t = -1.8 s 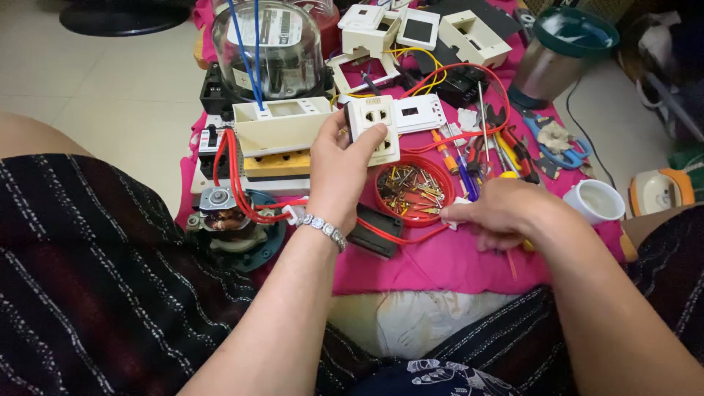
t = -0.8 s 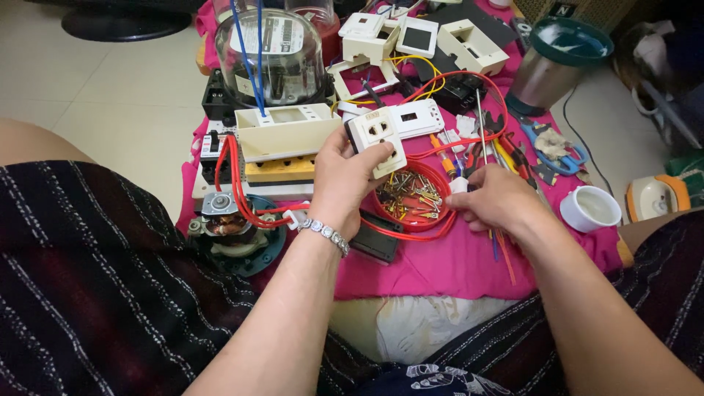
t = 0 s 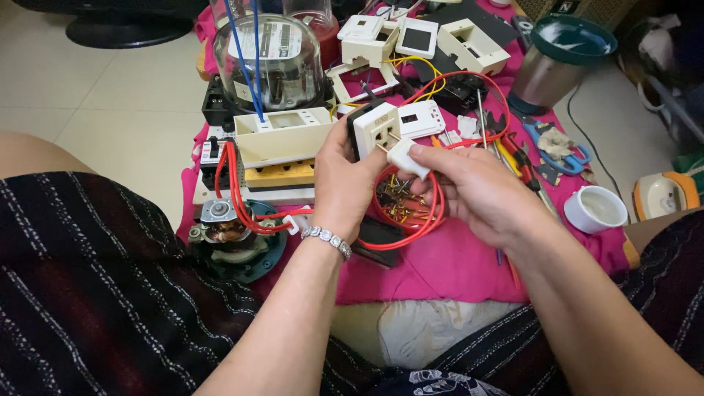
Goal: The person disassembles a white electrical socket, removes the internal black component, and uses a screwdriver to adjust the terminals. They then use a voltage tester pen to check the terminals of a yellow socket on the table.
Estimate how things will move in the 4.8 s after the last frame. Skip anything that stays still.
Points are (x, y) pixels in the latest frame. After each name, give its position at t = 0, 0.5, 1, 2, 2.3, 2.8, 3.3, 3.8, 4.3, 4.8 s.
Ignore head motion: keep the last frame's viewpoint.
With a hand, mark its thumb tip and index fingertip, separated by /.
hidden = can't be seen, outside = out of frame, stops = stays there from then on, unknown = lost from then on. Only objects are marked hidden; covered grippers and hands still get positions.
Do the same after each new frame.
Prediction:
white double socket with black back: (374, 132) (376, 131) (390, 135) (382, 131) (381, 129) (386, 126) (390, 129) (377, 128) (359, 125) (364, 127)
white two-pin plug with red wire: (407, 157) (407, 157) (414, 162) (402, 158) (395, 160) (397, 157) (398, 162) (391, 158) (396, 163) (427, 142)
left hand: (392, 148)/(366, 110) (381, 155)/(372, 112) (398, 169)/(388, 118) (378, 170)/(375, 110) (381, 165)/(377, 97) (382, 161)/(389, 116) (388, 161)/(390, 120) (371, 159)/(366, 117) (372, 143)/(351, 131) (377, 134)/(343, 99)
right hand: (409, 141)/(406, 168) (409, 137)/(402, 164) (414, 143)/(410, 166) (411, 151)/(390, 158) (406, 153)/(394, 187) (406, 146)/(397, 184) (404, 149)/(391, 189) (395, 150)/(383, 180) (403, 157)/(385, 173) (429, 140)/(407, 166)

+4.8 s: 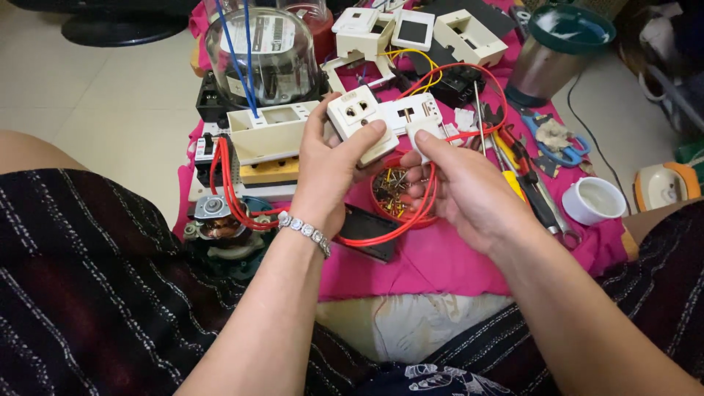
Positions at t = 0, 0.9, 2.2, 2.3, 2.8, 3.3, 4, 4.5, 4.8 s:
white double socket with black back: (361, 123) (365, 125) (363, 120) (362, 119) (367, 125) (358, 106) (371, 103) (351, 105) (356, 98)
white two-pin plug with red wire: (425, 137) (396, 161) (389, 157) (388, 157) (391, 160) (388, 152) (396, 144) (383, 147) (385, 150)
left hand: (373, 130)/(340, 95) (361, 121)/(363, 110) (378, 119)/(363, 110) (380, 117)/(364, 111) (388, 126)/(370, 122) (382, 112)/(361, 90) (391, 112)/(377, 99) (370, 109)/(352, 102) (375, 103)/(360, 100)
right hand: (426, 135)/(404, 162) (403, 156)/(407, 200) (387, 155)/(394, 195) (383, 156)/(389, 200) (383, 166)/(387, 204) (384, 159)/(387, 204) (391, 147)/(384, 184) (393, 152)/(376, 184) (396, 150)/(379, 181)

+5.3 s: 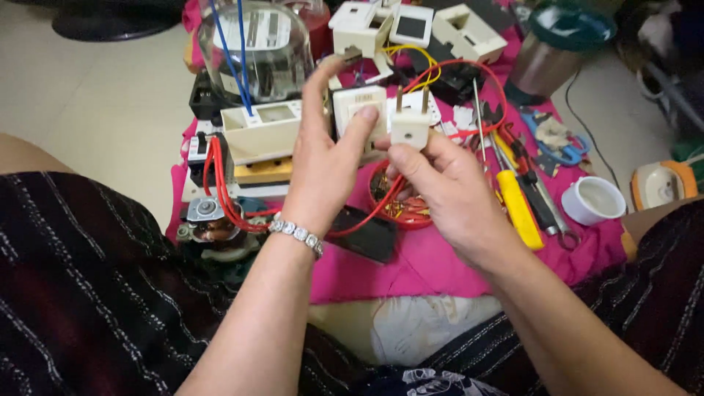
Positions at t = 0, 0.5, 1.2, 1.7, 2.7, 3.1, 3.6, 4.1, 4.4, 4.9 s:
white double socket with black back: (359, 119) (374, 139) (369, 133) (372, 141) (379, 129) (373, 117) (329, 102) (368, 131) (370, 124) (366, 120)
white two-pin plug with red wire: (409, 129) (417, 129) (408, 137) (392, 142) (397, 140) (395, 147) (509, 102) (449, 118) (449, 132) (424, 152)
left hand: (367, 118)/(338, 62) (379, 137)/(392, 109) (405, 139)/(400, 125) (414, 142)/(418, 128) (410, 132)/(412, 110) (383, 106)/(366, 72) (305, 94)/(309, 71) (384, 111)/(355, 99) (369, 103)/(348, 102) (360, 113)/(345, 109)
right hand: (398, 154)/(378, 143) (405, 157)/(400, 150) (398, 162)/(388, 168) (394, 170)/(382, 179) (390, 170)/(384, 184) (391, 168)/(387, 188) (505, 110)/(503, 111) (464, 150)/(464, 113) (464, 153)/(480, 120) (420, 191)/(416, 193)

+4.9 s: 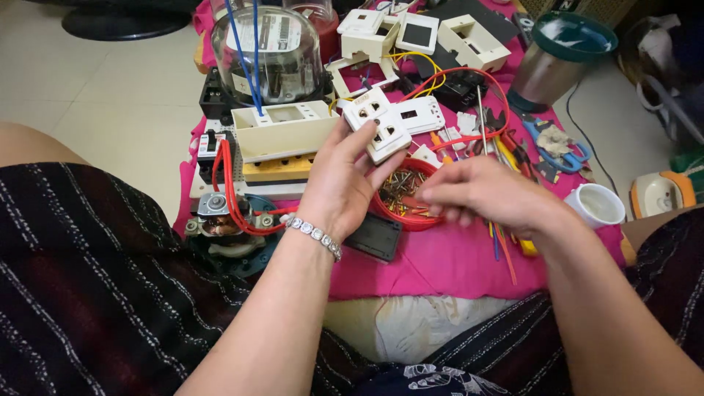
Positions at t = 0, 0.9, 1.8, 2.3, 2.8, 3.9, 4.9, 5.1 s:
white double socket with black back: (375, 124) (377, 121) (369, 114) (362, 116) (362, 115) (374, 98) (368, 114) (373, 112)
white two-pin plug with red wire: hidden hidden hidden hidden hidden (429, 173) (404, 157) (403, 158)
left hand: (371, 118)/(355, 113) (375, 125)/(346, 110) (365, 114)/(337, 108) (362, 117)/(336, 112) (354, 123)/(352, 112) (368, 111)/(353, 92) (365, 123)/(362, 110) (371, 123)/(365, 104)
right hand: (428, 195)/(423, 197) (337, 233)/(338, 229) (317, 247)/(329, 251) (326, 279)/(328, 269) (357, 266)/(347, 260) (411, 183)/(412, 158) (404, 167)/(391, 159) (403, 166)/(396, 172)

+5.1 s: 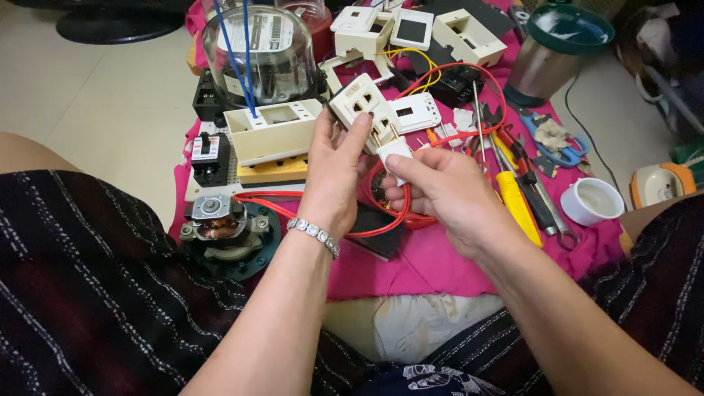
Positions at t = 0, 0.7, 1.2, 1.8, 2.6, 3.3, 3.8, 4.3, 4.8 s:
white double socket with black back: (364, 110) (384, 121) (391, 121) (395, 121) (392, 124) (383, 127) (351, 110) (361, 117) (380, 126)
white two-pin plug with red wire: (395, 155) (401, 166) (408, 169) (407, 175) (403, 181) (400, 176) (399, 155) (402, 155) (393, 160)
left hand: (362, 121)/(357, 102) (395, 121)/(383, 102) (406, 128)/(392, 115) (407, 131)/(395, 116) (407, 142)/(389, 113) (399, 135)/(381, 121) (357, 112)/(351, 102) (323, 97)/(357, 102) (355, 114)/(373, 116)
right hand: (395, 164)/(389, 170) (392, 157)/(391, 174) (400, 158)/(401, 172) (399, 157)/(398, 170) (388, 159)/(383, 174) (387, 162)/(387, 176) (392, 171)/(378, 146) (402, 161)/(385, 158) (398, 153)/(376, 165)

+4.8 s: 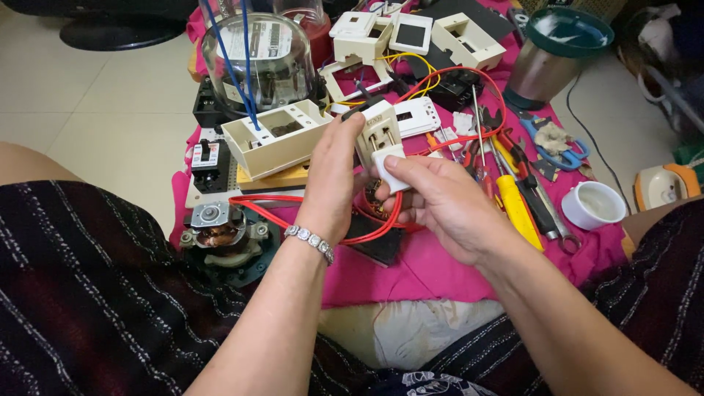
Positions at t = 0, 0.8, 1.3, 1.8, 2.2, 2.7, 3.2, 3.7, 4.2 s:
white double socket with black back: (377, 132) (377, 132) (381, 130) (381, 132) (382, 126) (382, 134) (381, 137) (381, 135) (361, 134)
left hand: (352, 121)/(371, 123) (372, 127)/(382, 132) (394, 124)/(394, 138) (391, 130)/(391, 135) (372, 114)/(379, 119) (377, 127)/(387, 135) (376, 133)/(384, 140) (384, 123)/(388, 143) (317, 104)/(345, 121)
right hand: (395, 160)/(374, 172) (393, 159)/(381, 173) (391, 156)/(382, 175) (393, 161)/(386, 176) (394, 153)/(385, 174) (391, 159)/(389, 178) (388, 160)/(385, 178) (391, 153)/(388, 178) (388, 153)/(381, 170)

